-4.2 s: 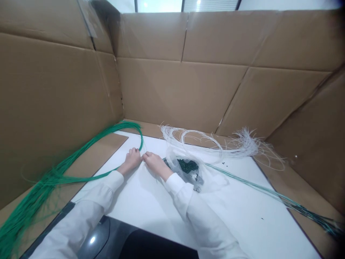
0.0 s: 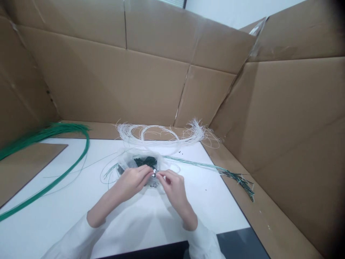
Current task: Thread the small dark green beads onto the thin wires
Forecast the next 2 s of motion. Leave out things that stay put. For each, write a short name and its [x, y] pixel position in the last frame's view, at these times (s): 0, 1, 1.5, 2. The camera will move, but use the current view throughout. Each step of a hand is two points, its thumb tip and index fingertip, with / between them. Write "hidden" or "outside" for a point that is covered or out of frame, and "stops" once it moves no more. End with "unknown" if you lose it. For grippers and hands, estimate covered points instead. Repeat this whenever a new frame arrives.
single thin green wire: [155, 173] [155, 141] [120, 130] [152, 148]
left hand: [151, 173]/[152, 177] [150, 142]/[156, 143] unknown
right hand: [160, 174]/[157, 175] [161, 142]/[157, 144] [173, 139]/[171, 141] [198, 130]/[198, 130]

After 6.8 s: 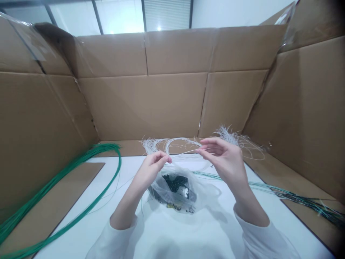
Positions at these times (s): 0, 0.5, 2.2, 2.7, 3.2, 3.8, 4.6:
single thin green wire: [181, 154] [180, 155] [179, 159] [178, 159] [178, 163] [157, 170] [154, 170]
left hand: [169, 157]/[171, 164] [170, 156]/[171, 162] [179, 158]/[180, 164] [178, 158]/[179, 163] [179, 161]/[180, 167] [177, 186]/[178, 191] [177, 189]/[179, 193]

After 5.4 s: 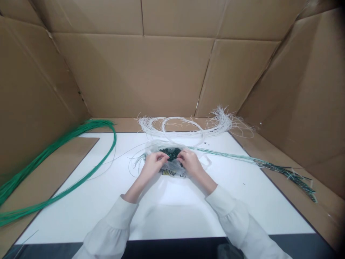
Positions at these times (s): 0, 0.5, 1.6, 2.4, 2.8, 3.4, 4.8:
right hand: [178, 158]/[177, 159] [178, 157]/[178, 153] stops

